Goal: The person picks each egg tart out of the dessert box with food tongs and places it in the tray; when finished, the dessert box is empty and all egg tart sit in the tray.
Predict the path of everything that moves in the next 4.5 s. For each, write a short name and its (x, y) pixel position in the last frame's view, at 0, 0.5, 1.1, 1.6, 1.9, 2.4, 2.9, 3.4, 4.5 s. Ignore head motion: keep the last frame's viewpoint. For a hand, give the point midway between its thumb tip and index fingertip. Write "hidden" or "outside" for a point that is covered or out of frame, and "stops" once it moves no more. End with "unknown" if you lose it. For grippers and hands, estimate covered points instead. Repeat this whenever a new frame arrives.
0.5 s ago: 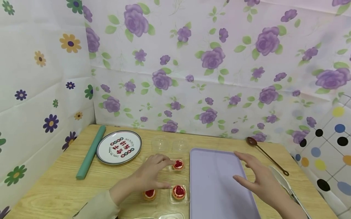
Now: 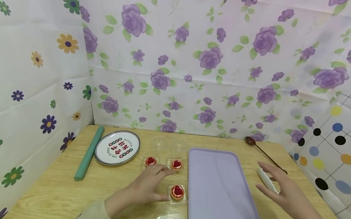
white-tipped metal food tongs: (273, 185) (273, 185) (273, 185) (273, 185) (287, 196) (291, 198) (294, 202) (294, 200) (296, 211)
right hand: (252, 171) (272, 177) (278, 183) (278, 187) (276, 190) (276, 193) (275, 193) (275, 191) (265, 174)

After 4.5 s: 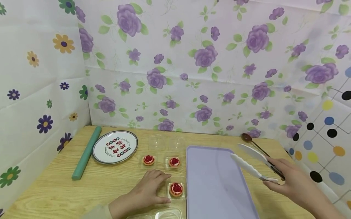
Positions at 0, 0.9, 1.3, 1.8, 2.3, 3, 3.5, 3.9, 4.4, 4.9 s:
white-tipped metal food tongs: (273, 175) (229, 189) (218, 188) (213, 189) (211, 191) (230, 184) (245, 188) (252, 193) (252, 192) (250, 185)
egg tart with red topping: (176, 189) (176, 189) (176, 189) (176, 189) (175, 189) (190, 176) (206, 180) (214, 185) stops
right hand: (260, 168) (217, 184) (206, 185) (202, 187) (199, 189) (216, 182) (233, 188) (241, 192) (241, 191) (236, 182)

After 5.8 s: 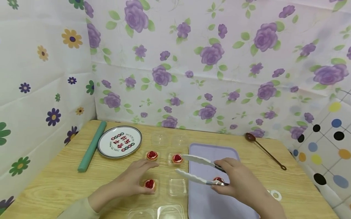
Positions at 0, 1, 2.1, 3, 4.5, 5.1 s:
white-tipped metal food tongs: (220, 176) (190, 183) (185, 187) (189, 182) (239, 188) (241, 193)
egg tart with red topping: (150, 185) (150, 185) (148, 185) (152, 178) (201, 177) (204, 182)
left hand: (155, 176) (146, 183) stops
right hand: (209, 173) (182, 181) (174, 184) (179, 180) (227, 186) (231, 192)

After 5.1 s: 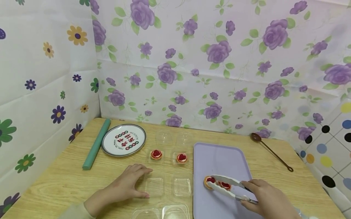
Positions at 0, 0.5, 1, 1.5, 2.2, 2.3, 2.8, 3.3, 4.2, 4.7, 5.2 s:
white-tipped metal food tongs: (247, 194) (245, 189) (241, 182) (235, 172) (221, 160) (219, 159) (214, 157) (212, 156) (221, 151) (239, 154) (249, 161)
egg tart with red topping: (182, 158) (182, 158) (182, 158) (182, 158) (182, 158) (182, 158) (182, 158) (181, 159) (187, 151) (202, 153) (212, 159)
left hand: (150, 181) (151, 180) (157, 168) (164, 155) (171, 152) (171, 152) stops
right hand: (237, 193) (235, 187) (228, 179) (224, 169) (211, 158) (210, 158) (203, 157) (201, 158) (208, 152) (224, 153) (233, 160)

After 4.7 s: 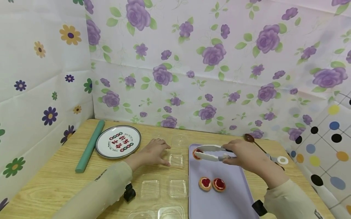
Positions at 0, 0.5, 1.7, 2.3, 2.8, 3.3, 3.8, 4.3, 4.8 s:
white-tipped metal food tongs: (233, 155) (243, 161) (248, 167) (240, 165) (226, 158) (210, 155) (199, 156) (190, 155) (183, 154)
egg tart with red topping: (197, 154) (207, 160) (212, 169) stops
left hand: (169, 155) (169, 155) (169, 155) (159, 151) (148, 150) (146, 152) stops
right hand: (219, 154) (228, 161) (234, 165) (228, 162) (215, 156) (200, 154) (189, 155) (180, 155) (174, 153)

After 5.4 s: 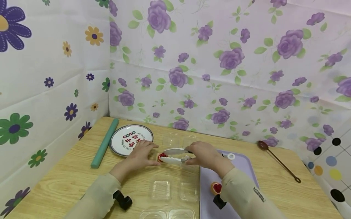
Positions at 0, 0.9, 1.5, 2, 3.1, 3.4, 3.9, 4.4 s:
white-tipped metal food tongs: (194, 156) (201, 155) (221, 158) (236, 163) (248, 177) stops
egg tart with red topping: (162, 158) (167, 152) (185, 150) (198, 152) (210, 168) stops
right hand: (183, 156) (190, 154) (209, 156) (223, 160) (234, 175) stops

